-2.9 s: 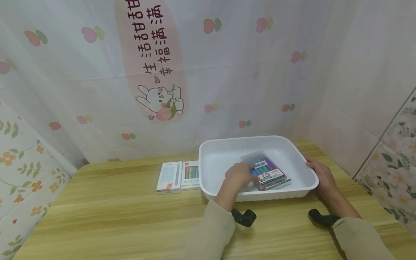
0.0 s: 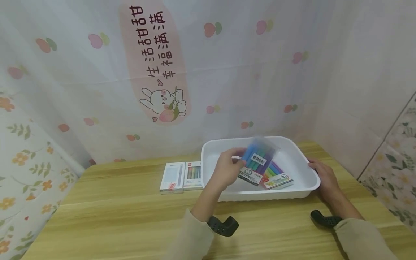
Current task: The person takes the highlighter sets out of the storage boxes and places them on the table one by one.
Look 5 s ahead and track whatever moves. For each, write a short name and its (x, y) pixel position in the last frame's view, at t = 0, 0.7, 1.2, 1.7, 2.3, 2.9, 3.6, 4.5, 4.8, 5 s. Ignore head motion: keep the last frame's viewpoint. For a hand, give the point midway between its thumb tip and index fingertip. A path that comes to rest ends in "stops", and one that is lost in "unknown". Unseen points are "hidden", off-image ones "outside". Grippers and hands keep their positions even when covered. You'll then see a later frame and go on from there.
blue and purple highlighter set: (257, 162) (209, 153) (183, 151) (164, 151) (153, 156) (150, 167) (150, 175) stops
left hand: (248, 155) (199, 151) (175, 146) (157, 145) (146, 150) (142, 161) (140, 168) (145, 176) stops

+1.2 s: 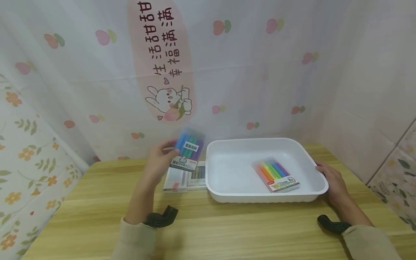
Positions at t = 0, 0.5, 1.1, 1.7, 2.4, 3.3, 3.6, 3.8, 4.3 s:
blue and purple highlighter set: (188, 150) (169, 151) (158, 154) (154, 166) (154, 173) stops
left hand: (180, 145) (162, 144) (151, 148) (147, 160) (144, 167) (149, 174) (150, 175) stops

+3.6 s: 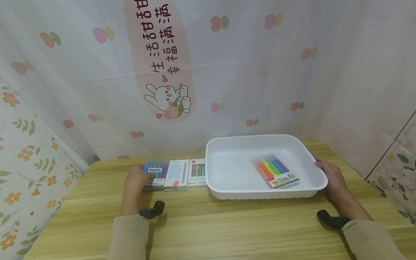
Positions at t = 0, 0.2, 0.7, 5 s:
left hand: (150, 174) (150, 174) (152, 175) (280, 178)

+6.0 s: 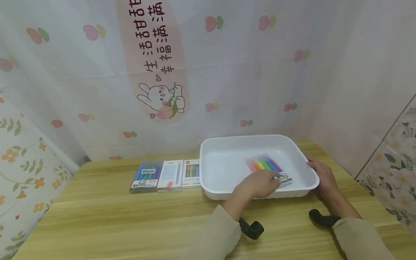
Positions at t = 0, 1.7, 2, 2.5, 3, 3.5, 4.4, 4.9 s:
rainbow highlighter set: (268, 171) (254, 174) (254, 173) (257, 175) (264, 174) (268, 174) stops
left hand: (284, 181) (252, 172) (253, 174) (255, 177) (260, 175) (261, 175) (260, 166) (261, 170)

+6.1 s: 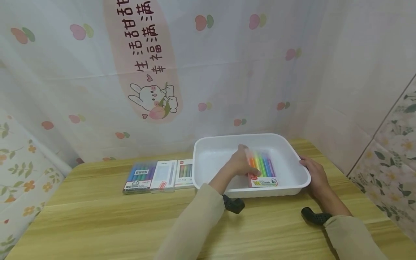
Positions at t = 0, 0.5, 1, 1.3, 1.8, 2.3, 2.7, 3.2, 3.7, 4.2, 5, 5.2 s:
rainbow highlighter set: (261, 168) (252, 166) (246, 162) (235, 161) (210, 155) (198, 150) (171, 143) (152, 140) (138, 143) (131, 146) (126, 154) (126, 156)
left hand: (256, 160) (249, 154) (240, 149) (226, 147) (202, 144) (188, 138) (160, 132) (139, 130) (125, 132) (120, 135) (118, 143) (119, 145)

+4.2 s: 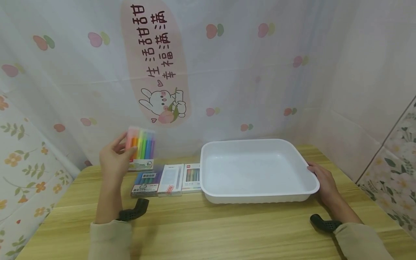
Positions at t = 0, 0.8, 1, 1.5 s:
rainbow highlighter set: (140, 149) (135, 156) (135, 159) (135, 164)
left hand: (131, 138) (127, 145) (128, 148) (130, 152)

